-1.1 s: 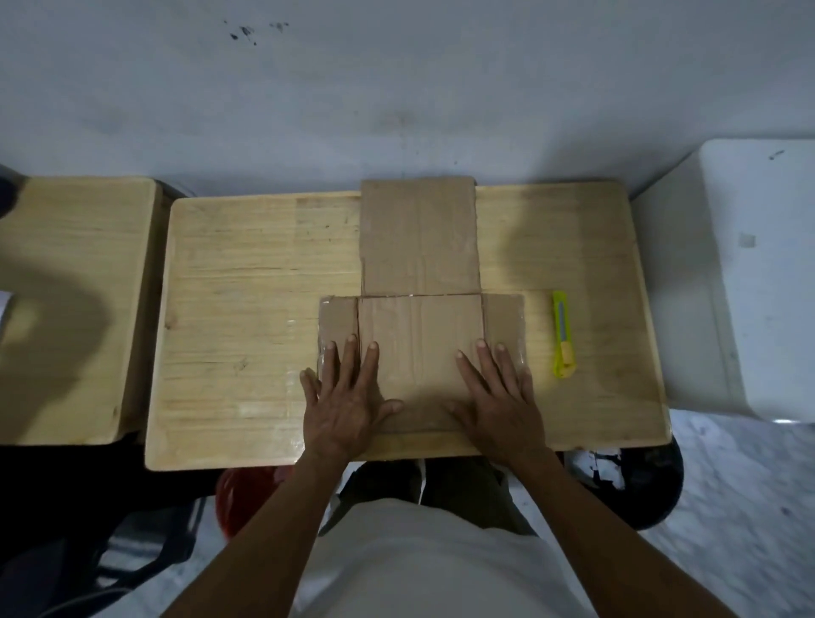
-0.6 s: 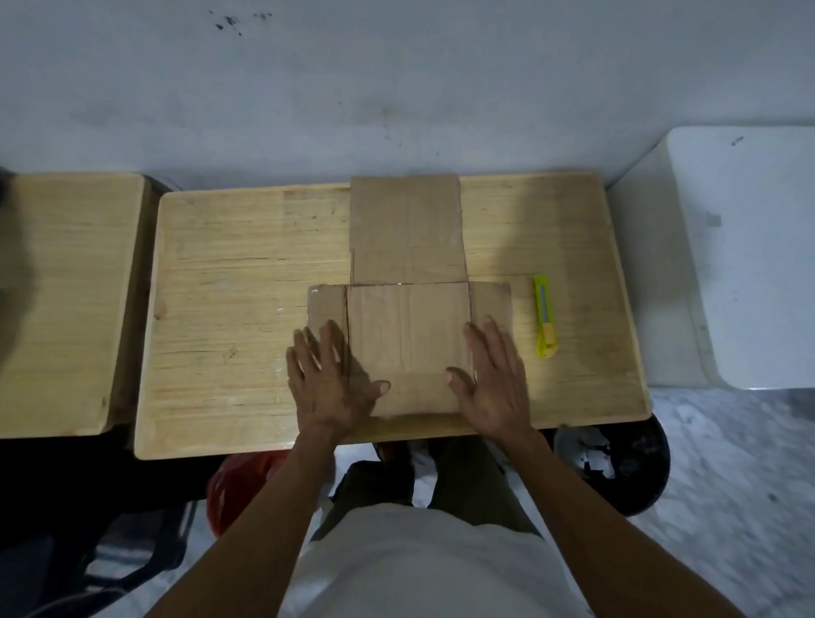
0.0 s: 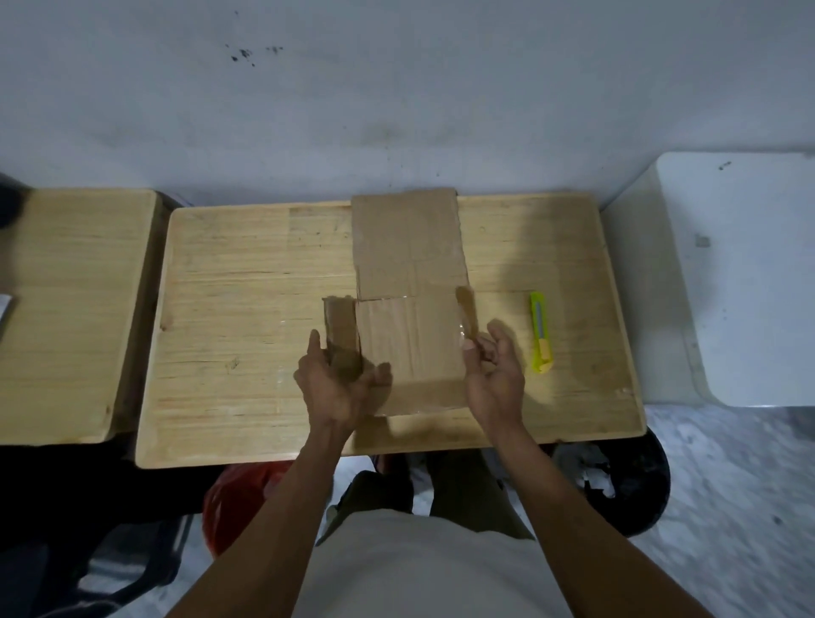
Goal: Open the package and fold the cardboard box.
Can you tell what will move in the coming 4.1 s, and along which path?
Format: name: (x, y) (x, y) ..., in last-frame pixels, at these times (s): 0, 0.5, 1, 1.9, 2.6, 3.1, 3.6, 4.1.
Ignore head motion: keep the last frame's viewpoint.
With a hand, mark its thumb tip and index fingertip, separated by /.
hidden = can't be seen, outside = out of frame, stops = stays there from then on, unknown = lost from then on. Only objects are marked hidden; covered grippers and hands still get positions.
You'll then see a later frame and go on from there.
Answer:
flattened brown cardboard box: (409, 319) (412, 303) (412, 300) (413, 299) (414, 299) (412, 297) (413, 312) (411, 310)
left hand: (387, 367)/(317, 334) (399, 347)/(382, 329) (402, 350)/(379, 325) (382, 310)/(374, 302) (372, 287)/(342, 269) (344, 256)/(373, 263) (341, 257)/(354, 289) (335, 262)/(366, 274)
right hand: (469, 343)/(489, 321) (454, 351)/(448, 331) (447, 341)/(451, 315) (451, 296)/(450, 294) (459, 268)/(475, 255) (476, 255)/(466, 254) (468, 261)/(456, 280) (484, 256)/(463, 263)

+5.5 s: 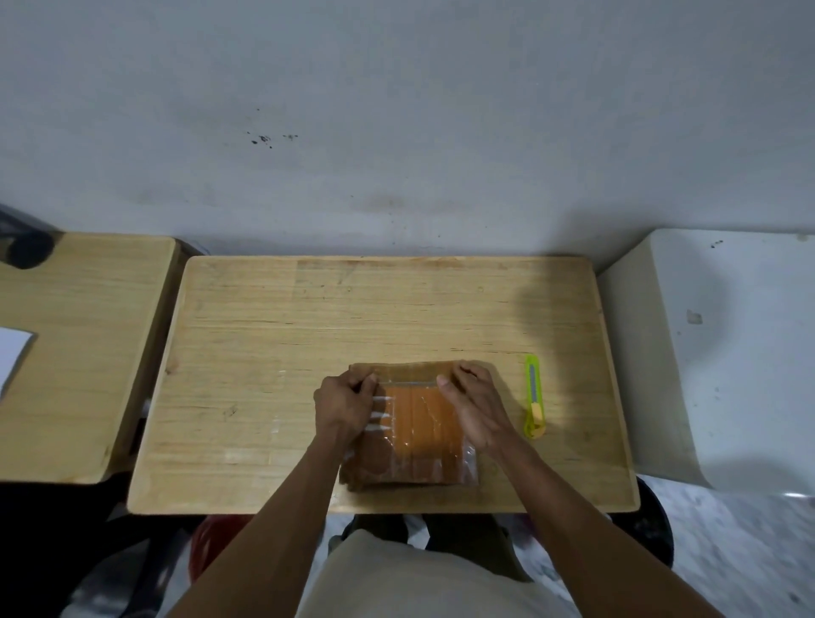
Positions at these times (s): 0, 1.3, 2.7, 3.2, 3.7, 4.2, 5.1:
flattened brown cardboard box: (413, 424) (410, 430) (409, 396) (405, 403) (438, 443) outside (664, 590)
left hand: (373, 376)/(373, 377) (393, 402)/(384, 376) (397, 379)/(377, 346) (391, 394)/(375, 365) (436, 409)/(413, 369) outside/(682, 554) (659, 581)/(671, 535)
right hand: (442, 376)/(460, 362) (420, 407)/(439, 375) (422, 384)/(443, 350) (424, 385)/(447, 362) (466, 414)/(507, 384) outside (693, 604)/(731, 607)

